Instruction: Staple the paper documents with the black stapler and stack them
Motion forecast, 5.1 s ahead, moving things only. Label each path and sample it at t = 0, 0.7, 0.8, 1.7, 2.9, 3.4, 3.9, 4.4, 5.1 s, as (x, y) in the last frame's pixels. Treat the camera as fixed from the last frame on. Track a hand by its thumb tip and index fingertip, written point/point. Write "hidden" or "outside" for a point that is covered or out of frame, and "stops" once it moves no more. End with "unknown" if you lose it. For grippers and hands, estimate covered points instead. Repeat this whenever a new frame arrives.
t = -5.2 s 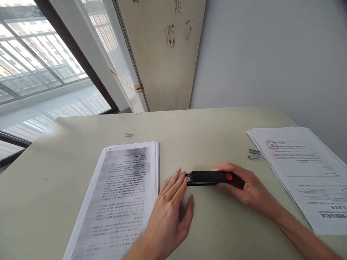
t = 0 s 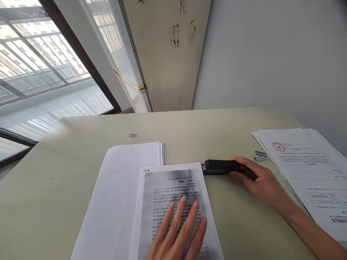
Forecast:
printed paper document: (175, 217) (182, 221) (183, 221) (185, 221) stops
left hand: outside/(209, 227) (219, 244)/(216, 204) (220, 244)/(217, 204) (226, 251)/(219, 209) (227, 249)/(219, 207) stops
right hand: (230, 171)/(224, 161) (231, 169)/(226, 158) (233, 170)/(226, 159) (233, 170)/(227, 158) (195, 140)/(194, 141) (193, 145)/(193, 142) (192, 146)/(193, 142) (191, 148)/(192, 141) (213, 162)/(207, 146)

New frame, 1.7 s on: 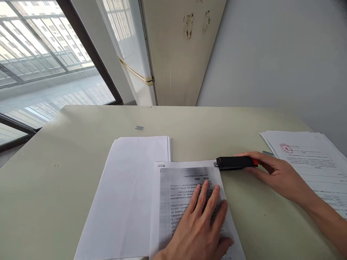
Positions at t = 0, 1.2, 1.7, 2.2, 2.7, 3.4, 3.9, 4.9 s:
black stapler with red button: (236, 162) (231, 165) (227, 166) (233, 163) (239, 159) (235, 162) (232, 151) (232, 149)
right hand: (243, 166)/(236, 155) (206, 134)/(202, 136) (203, 139)/(201, 137) (201, 141)/(200, 137) (200, 143)/(199, 136) (225, 157)/(218, 141) (231, 154)/(224, 142) (234, 177)/(227, 168)

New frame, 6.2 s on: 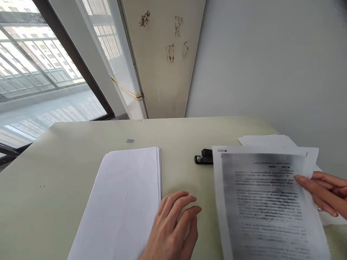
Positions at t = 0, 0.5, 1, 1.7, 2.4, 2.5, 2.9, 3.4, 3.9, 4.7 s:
black stapler with red button: (208, 157) (208, 157) (208, 157) (208, 157) (210, 158) (208, 161) (204, 165) stops
left hand: (189, 216)/(202, 213) (191, 214)/(201, 210) (191, 213)/(200, 211) (191, 213)/(200, 209) (182, 178)/(179, 160) (187, 176)/(184, 159) (190, 173)/(190, 165) (189, 174)/(189, 163) (188, 178)/(180, 149) (187, 170)/(188, 168)

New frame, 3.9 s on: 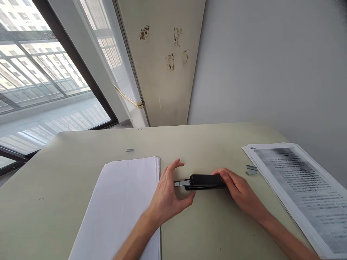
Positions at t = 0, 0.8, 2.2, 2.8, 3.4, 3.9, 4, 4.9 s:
silver staple strip: (183, 183) (184, 183) (183, 178) (216, 203) (241, 163) stops
left hand: (190, 193)/(181, 161) (189, 184)/(190, 182) (179, 172)/(179, 168) (211, 194)/(208, 187) (162, 175)/(167, 179) (167, 178)/(169, 181) (166, 178)/(170, 181) (139, 193)/(139, 180)
right hand: (221, 172)/(213, 179) (221, 174)/(214, 180) (223, 189)/(227, 178) (216, 202)/(215, 193) (238, 165)/(242, 161) (237, 165)/(240, 158) (238, 165)/(238, 160) (214, 189)/(210, 176)

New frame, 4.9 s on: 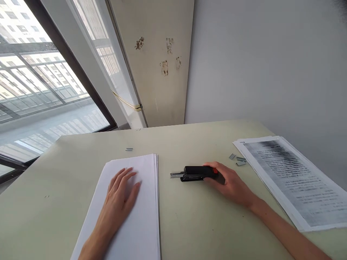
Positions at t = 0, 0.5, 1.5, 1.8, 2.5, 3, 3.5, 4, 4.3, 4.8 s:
left hand: (139, 185)/(138, 174) (158, 197)/(161, 181) (179, 204)/(179, 177) (178, 204)/(177, 177) (174, 206)/(171, 220) (174, 205)/(171, 217) (174, 204)/(171, 217) (176, 201)/(173, 212) (177, 181)/(178, 175) (179, 178)/(181, 178)
right hand: (206, 178)/(203, 168) (206, 178)/(202, 171) (204, 179)/(200, 171) (204, 179)/(200, 172) (211, 167)/(203, 169) (210, 167)/(203, 170) (211, 170)/(201, 167) (206, 178)/(200, 167) (202, 181)/(198, 172) (202, 181)/(199, 173)

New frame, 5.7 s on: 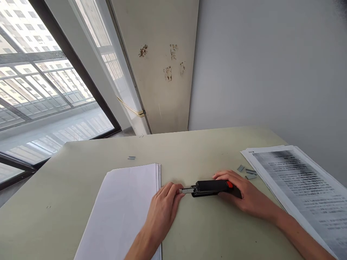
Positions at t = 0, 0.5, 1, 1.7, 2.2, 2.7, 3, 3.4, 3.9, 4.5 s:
silver staple strip: (131, 157) (131, 157) (131, 157) (129, 156) (124, 154) (156, 188) (149, 203) (137, 207) (139, 206) (185, 191)
left hand: (181, 193)/(184, 191) (183, 195)/(184, 190) (129, 160)/(129, 155) (129, 158)/(126, 153) (122, 154)/(121, 154) (152, 183)/(152, 191) (142, 197)/(145, 202) (125, 206)/(129, 200) (132, 205)/(133, 206) (179, 191)/(183, 193)

